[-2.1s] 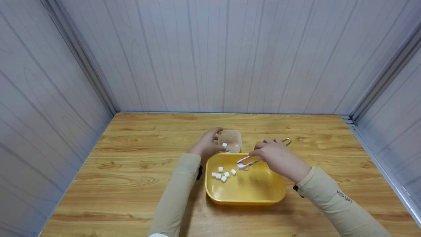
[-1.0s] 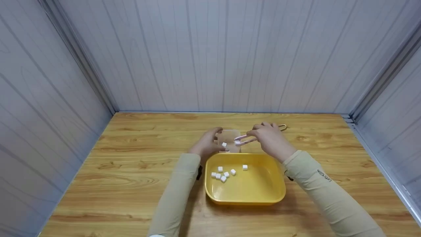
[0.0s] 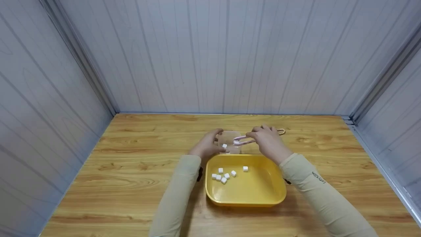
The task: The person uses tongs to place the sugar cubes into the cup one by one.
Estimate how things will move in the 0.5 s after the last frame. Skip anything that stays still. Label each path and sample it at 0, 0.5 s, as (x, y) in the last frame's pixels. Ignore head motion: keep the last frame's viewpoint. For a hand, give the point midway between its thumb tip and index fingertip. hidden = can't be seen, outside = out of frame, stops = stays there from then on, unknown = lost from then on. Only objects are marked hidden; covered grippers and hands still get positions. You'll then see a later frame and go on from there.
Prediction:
white sugar cube: (236, 142) (231, 152)

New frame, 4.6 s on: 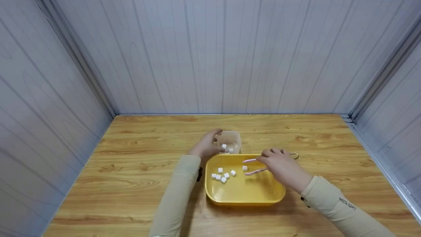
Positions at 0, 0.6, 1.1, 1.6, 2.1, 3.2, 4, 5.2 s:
pink tongs: (266, 163) (265, 163) (264, 163) (263, 163) (263, 164) (265, 162) (262, 148) (252, 140)
white sugar cube: (245, 168) (245, 168) (245, 168) (245, 170) (246, 172) (247, 171) (243, 155) (234, 144)
right hand: (260, 164) (259, 165) (259, 165) (259, 165) (259, 166) (261, 165) (257, 150) (247, 140)

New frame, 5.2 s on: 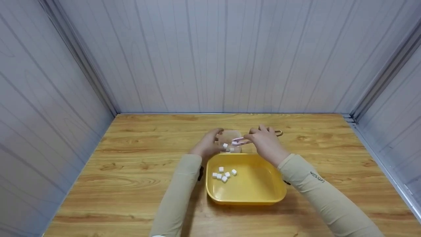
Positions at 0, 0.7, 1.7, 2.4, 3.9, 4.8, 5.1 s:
pink tongs: (253, 139) (254, 139) (255, 138) (260, 142) (250, 158) (244, 168) (243, 170)
white sugar cube: (235, 143) (234, 143) (228, 150) stops
right hand: (248, 139) (248, 139) (249, 138) (255, 142) (244, 159) (239, 168) (240, 170)

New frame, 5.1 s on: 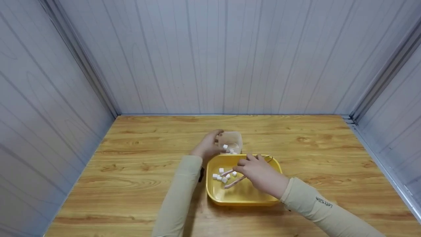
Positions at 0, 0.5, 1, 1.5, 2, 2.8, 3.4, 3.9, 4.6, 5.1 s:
pink tongs: (243, 171) (243, 172) (243, 171) (243, 171) (242, 171) (242, 172) (243, 172) (245, 172) (251, 157) (255, 151)
white sugar cube: (224, 180) (224, 180) (224, 180) (224, 180) (224, 180) (227, 184) (227, 184) (229, 183) (233, 167) (235, 158)
right hand: (240, 171) (239, 172) (238, 171) (238, 171) (236, 172) (237, 175) (237, 175) (240, 173) (247, 160) (250, 152)

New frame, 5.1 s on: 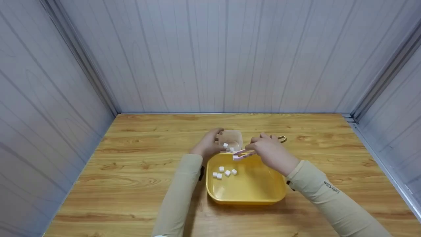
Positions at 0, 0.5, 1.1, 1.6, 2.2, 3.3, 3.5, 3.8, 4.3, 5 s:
pink tongs: (255, 149) (256, 141) (254, 136) (255, 136) (255, 136) (256, 136) (256, 136) (257, 137) (259, 143) (257, 152)
white sugar cube: (236, 157) (236, 147) (236, 140) (236, 140) (236, 139) (233, 147) stops
right hand: (250, 150) (250, 141) (249, 135) (250, 136) (251, 136) (250, 136) (250, 135) (250, 137) (252, 143) (251, 153)

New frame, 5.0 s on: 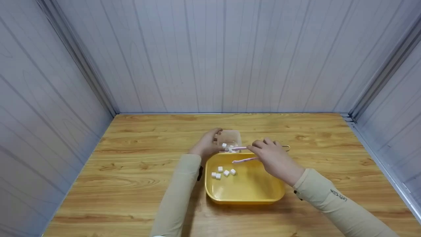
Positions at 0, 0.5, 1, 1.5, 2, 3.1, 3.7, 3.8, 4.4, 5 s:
pink tongs: (255, 152) (253, 159) (252, 161) (251, 163) (250, 163) (251, 164) (251, 164) (251, 164) (253, 158) (253, 140)
white sugar cube: (233, 172) (233, 172) (233, 172) (233, 172) (233, 172) (235, 174) (234, 174) (234, 174) (234, 167) (234, 144)
right hand: (249, 153) (248, 159) (248, 162) (245, 164) (244, 164) (245, 166) (245, 168) (245, 167) (245, 160) (248, 140)

